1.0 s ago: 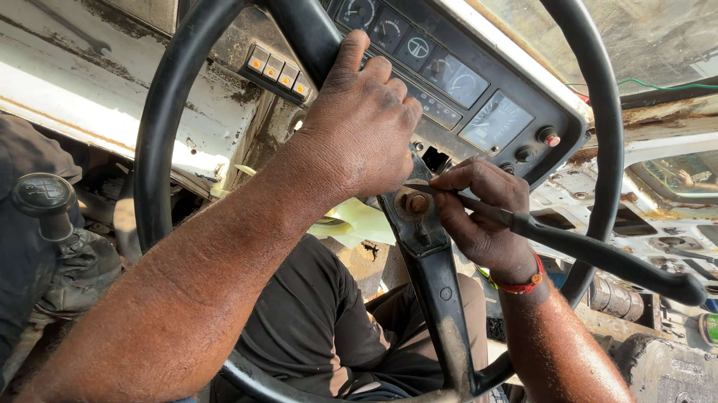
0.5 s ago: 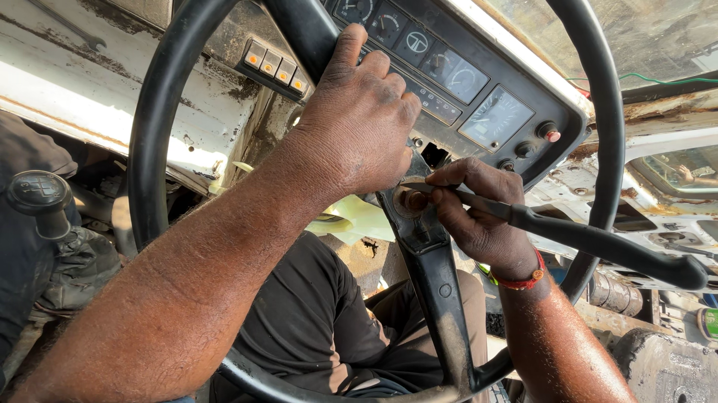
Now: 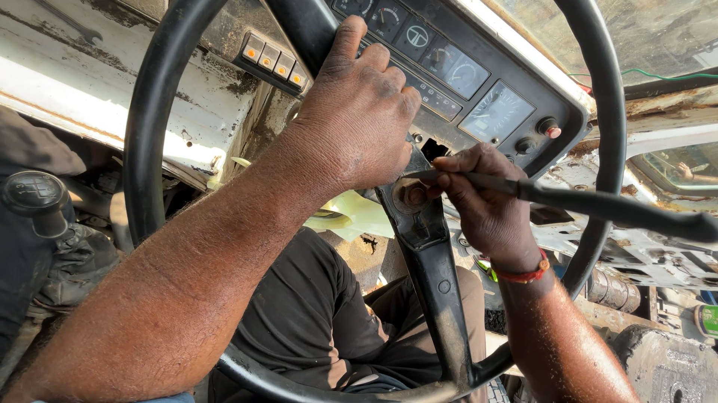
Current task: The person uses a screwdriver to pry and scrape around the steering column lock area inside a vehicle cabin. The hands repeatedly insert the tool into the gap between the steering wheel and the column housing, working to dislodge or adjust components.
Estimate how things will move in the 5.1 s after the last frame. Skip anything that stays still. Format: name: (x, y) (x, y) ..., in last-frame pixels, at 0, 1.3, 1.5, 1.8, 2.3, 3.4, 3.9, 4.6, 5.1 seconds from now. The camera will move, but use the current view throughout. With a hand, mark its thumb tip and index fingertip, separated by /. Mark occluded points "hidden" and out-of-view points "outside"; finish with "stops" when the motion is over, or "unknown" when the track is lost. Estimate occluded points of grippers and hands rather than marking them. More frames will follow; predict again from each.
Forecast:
long flat metal tool with black handle: (560, 198) (542, 168) (544, 170) (543, 170) (535, 162) (517, 155) (517, 146) stops
right hand: (443, 173)/(441, 168) (444, 174)/(441, 166) (448, 172)/(443, 162) (444, 174)/(442, 166) (442, 173)/(439, 168) (451, 150)/(457, 149) (438, 156)/(446, 154) (432, 166)/(437, 163) (456, 148)/(457, 148)

